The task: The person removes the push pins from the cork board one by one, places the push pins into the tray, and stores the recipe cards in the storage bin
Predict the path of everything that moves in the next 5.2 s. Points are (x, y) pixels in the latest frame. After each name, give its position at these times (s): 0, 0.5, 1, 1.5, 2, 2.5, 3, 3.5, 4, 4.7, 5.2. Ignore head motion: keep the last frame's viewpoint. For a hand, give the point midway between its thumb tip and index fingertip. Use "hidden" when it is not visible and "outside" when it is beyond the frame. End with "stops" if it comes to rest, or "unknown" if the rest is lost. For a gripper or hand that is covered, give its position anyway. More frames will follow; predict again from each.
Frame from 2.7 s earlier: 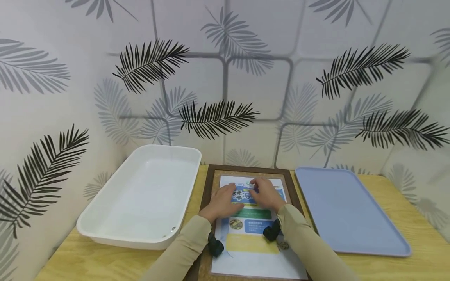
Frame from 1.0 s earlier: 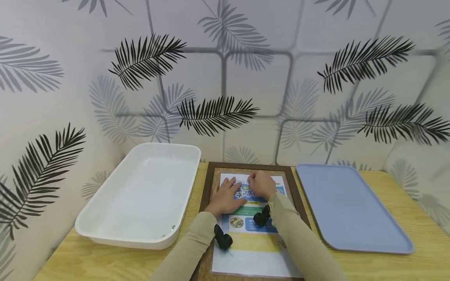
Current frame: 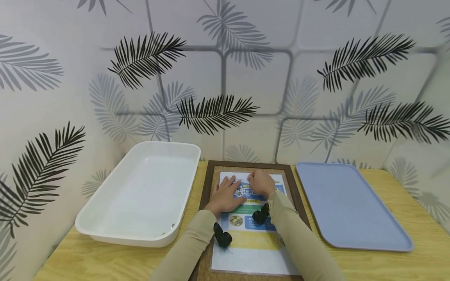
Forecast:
right hand: (249, 176) (248, 176) (248, 176) (249, 176) (249, 177) (253, 177) (258, 180) (263, 182) (278, 183) (298, 185) (314, 193)

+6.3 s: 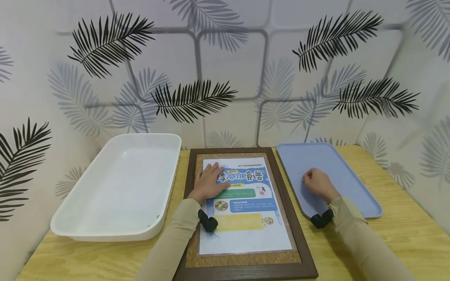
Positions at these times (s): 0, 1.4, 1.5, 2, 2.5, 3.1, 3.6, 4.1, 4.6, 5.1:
laminated recipe card: (239, 202) (239, 202) (239, 202) (239, 202) (239, 202) (238, 201) (240, 199) (240, 198) (241, 197) (244, 192)
right hand: (301, 175) (269, 173) (268, 173) (265, 176) (266, 176) (269, 173) (268, 174) (265, 177) (266, 176) (270, 173)

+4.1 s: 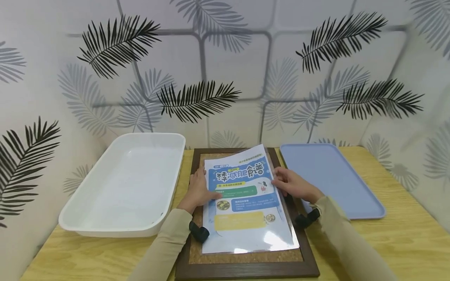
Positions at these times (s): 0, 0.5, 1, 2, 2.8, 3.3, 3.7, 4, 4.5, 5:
laminated recipe card: (243, 197) (243, 197) (247, 192) (245, 189) (219, 182) (190, 177) (177, 175) (164, 175) (145, 175) (135, 175)
left hand: (215, 176) (215, 176) (212, 176) (210, 177) (182, 168) (157, 166) (146, 166) (134, 167) (116, 168) unknown
right hand: (268, 177) (269, 176) (272, 173) (274, 173) (251, 169) (225, 164) (214, 164) (202, 164) (185, 163) (177, 163)

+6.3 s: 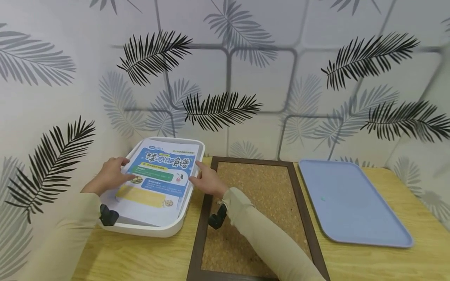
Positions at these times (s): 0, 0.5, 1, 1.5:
left hand: (140, 166) (148, 167) (154, 168) (160, 170)
right hand: (197, 167) (197, 167) (201, 167) (207, 169)

